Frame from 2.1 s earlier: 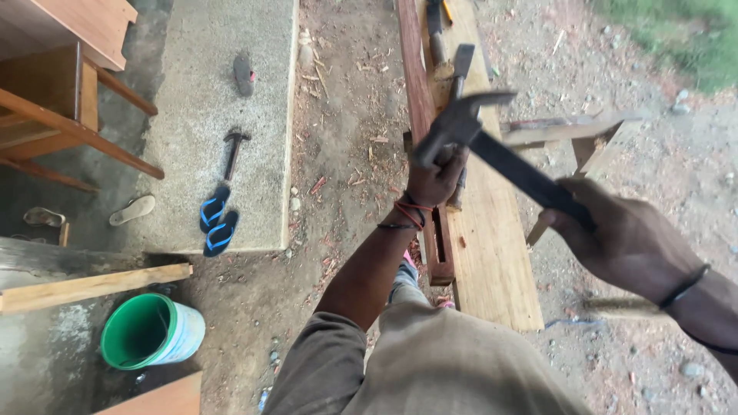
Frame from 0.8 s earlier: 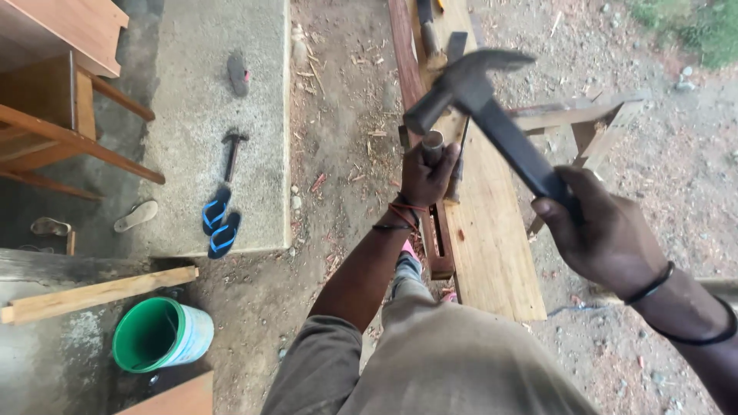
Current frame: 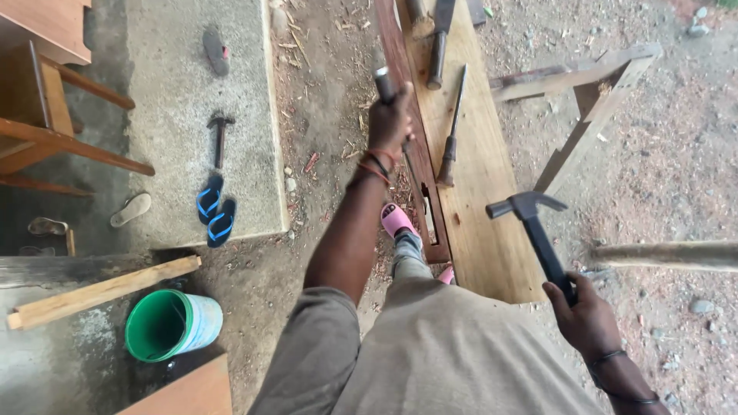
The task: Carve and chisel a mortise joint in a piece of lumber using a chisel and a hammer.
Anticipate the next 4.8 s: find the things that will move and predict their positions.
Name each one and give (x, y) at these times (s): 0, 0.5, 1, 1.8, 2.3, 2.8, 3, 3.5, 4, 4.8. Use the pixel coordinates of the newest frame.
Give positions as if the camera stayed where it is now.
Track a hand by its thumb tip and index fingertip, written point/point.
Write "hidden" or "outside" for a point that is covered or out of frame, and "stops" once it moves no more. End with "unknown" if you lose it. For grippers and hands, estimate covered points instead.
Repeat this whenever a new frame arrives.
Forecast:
claw hammer with black handle: (542, 248) (528, 251) (530, 253) (529, 252) (529, 254) (553, 181) (629, 112) (508, 144) (493, 164) (550, 108)
chisel with metal-capped wooden handle: (392, 104) (369, 117) (391, 113) (392, 106) (407, 106) (415, 118) (427, 127) (425, 127) (428, 145) (434, 133)
left hand: (410, 88)/(407, 112) (380, 88)/(381, 109) (406, 79)/(396, 109) (413, 81)/(409, 107) (433, 93)/(426, 102) (440, 104)/(429, 112) (454, 117)/(442, 127) (451, 119)/(441, 124) (449, 135)/(441, 125) (459, 133)/(452, 144)
right hand: (548, 290)/(568, 277) (534, 291)/(552, 277) (532, 290)/(552, 275) (531, 291)/(549, 275) (533, 292)/(549, 276) (569, 241)/(582, 215) (613, 209)/(635, 142) (550, 216)/(563, 142) (530, 227)/(520, 158) (568, 210)/(596, 142)

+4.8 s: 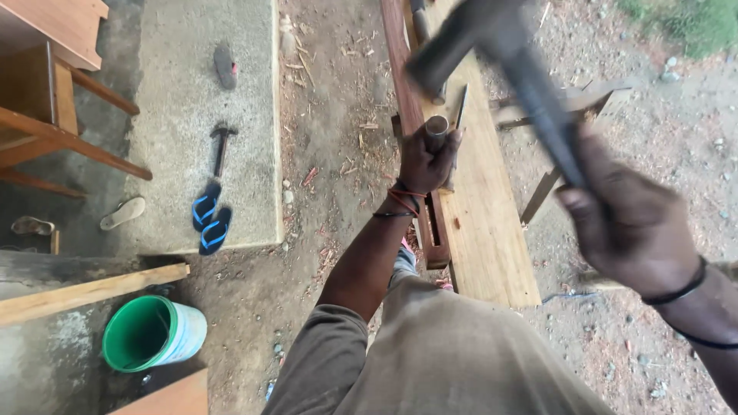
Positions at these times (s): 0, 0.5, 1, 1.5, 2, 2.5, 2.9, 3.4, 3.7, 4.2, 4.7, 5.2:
claw hammer with black handle: (542, 104) (498, 147) (493, 155) (516, 179) (527, 270) (522, 265) (522, 264) (523, 264) (524, 264) (534, 254) (628, 107) (492, 133)
chisel with metal-capped wooden handle: (435, 137) (430, 146) (433, 145) (432, 202) (399, 112) (408, 104) (405, 106) (406, 105) (418, 110) (418, 112) (422, 122) (422, 130)
left hand: (458, 136)/(451, 148) (454, 139)/(447, 145) (454, 144)/(451, 150) (451, 179)/(438, 188) (410, 89)/(412, 112) (427, 96)/(431, 102) (424, 95)/(431, 101) (428, 98)/(429, 99) (442, 105)/(434, 102) (440, 105)/(432, 101) (446, 116)/(437, 99) (446, 125)/(435, 118)
right hand: (560, 199)/(583, 133) (529, 217)/(539, 154) (526, 225)/(529, 169) (534, 240)/(543, 194) (534, 315)/(544, 282) (526, 311)/(538, 278) (526, 310)/(538, 276) (527, 309)/(539, 276) (528, 308)/(540, 274) (543, 296)/(552, 264) (617, 186)/(651, 131) (530, 207)/(531, 147)

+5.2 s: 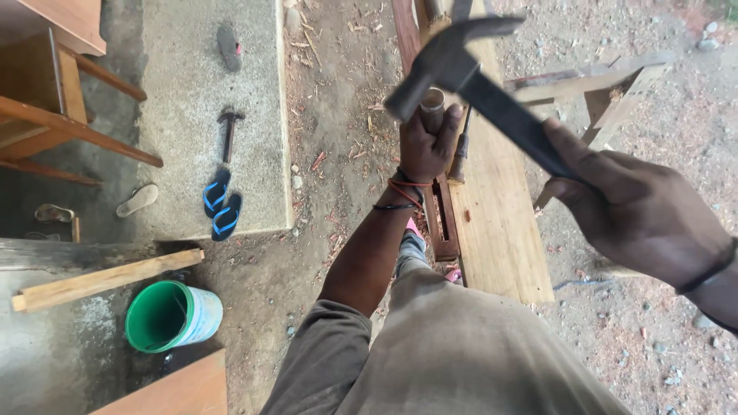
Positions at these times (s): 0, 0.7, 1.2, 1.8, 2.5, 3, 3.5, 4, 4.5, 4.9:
claw hammer with black handle: (510, 118) (539, 105) (506, 136) (510, 140) (493, 156) (556, 228) (535, 260) stops
chisel with metal-capped wooden handle: (432, 113) (441, 118) (439, 127) (438, 129) (436, 140) (403, 97) (396, 87) (409, 87) stops
left hand: (459, 107)/(447, 100) (466, 117)/(455, 116) (464, 125)/(456, 123) (461, 128)/(449, 137) (461, 135)/(458, 126) (420, 68)/(418, 101) (400, 75)/(410, 91) (415, 78)/(424, 86) stops
right hand: (547, 200)/(552, 134) (560, 202)/(575, 132) (544, 219)/(543, 154) (543, 227)/(550, 158) (525, 223)/(527, 167) (561, 278)/(577, 243) (540, 309)/(552, 275) stops

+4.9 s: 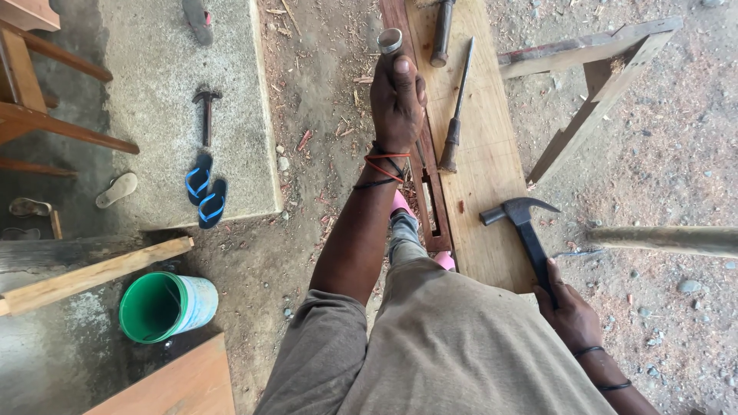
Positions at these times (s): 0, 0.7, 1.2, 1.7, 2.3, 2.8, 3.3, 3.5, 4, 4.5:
claw hammer with black handle: (534, 247) (535, 245) (568, 195) (609, 164) outside (623, 50) (516, 115) outside (679, 50) (570, 71)
chisel with metal-capped wooden handle: (397, 69) (423, 74) (420, 84) (427, 98) (432, 102) stops
left hand: (404, 61)/(413, 72) (457, 78)/(450, 72) (448, 78)/(440, 61) (453, 95)/(440, 67) (458, 98)/(445, 76) (462, 98)/(449, 70) (462, 100)/(447, 111) (465, 104)/(460, 89) (459, 103)/(451, 88) (461, 106)/(455, 100)
right hand: (535, 294)/(550, 260) (536, 292)/(551, 257) (575, 251)/(590, 209) unknown

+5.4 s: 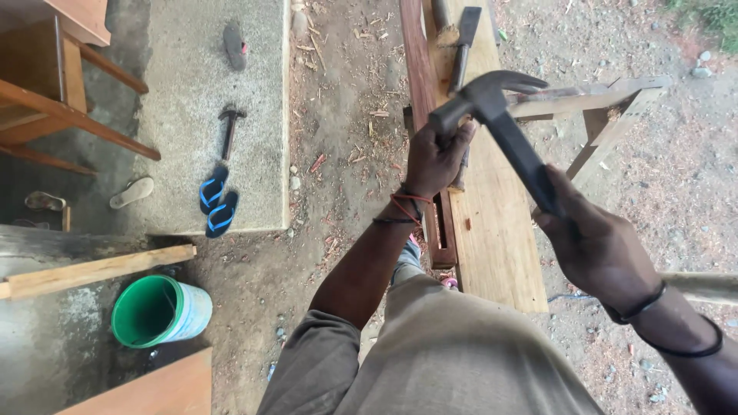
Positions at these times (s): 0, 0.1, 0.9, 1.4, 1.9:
claw hammer with black handle: (519, 152) (543, 159) (525, 253) stops
chisel with metal-capped wooden handle: (445, 135) (444, 118) (428, 177) (432, 103) (399, 141)
left hand: (473, 124)/(466, 114) (472, 121)/(467, 114) (451, 151)/(441, 168) (455, 87)/(439, 104) (441, 122)/(429, 130)
right hand: (539, 224)/(548, 170) (549, 230)/(563, 181) (525, 302)/(543, 268) stops

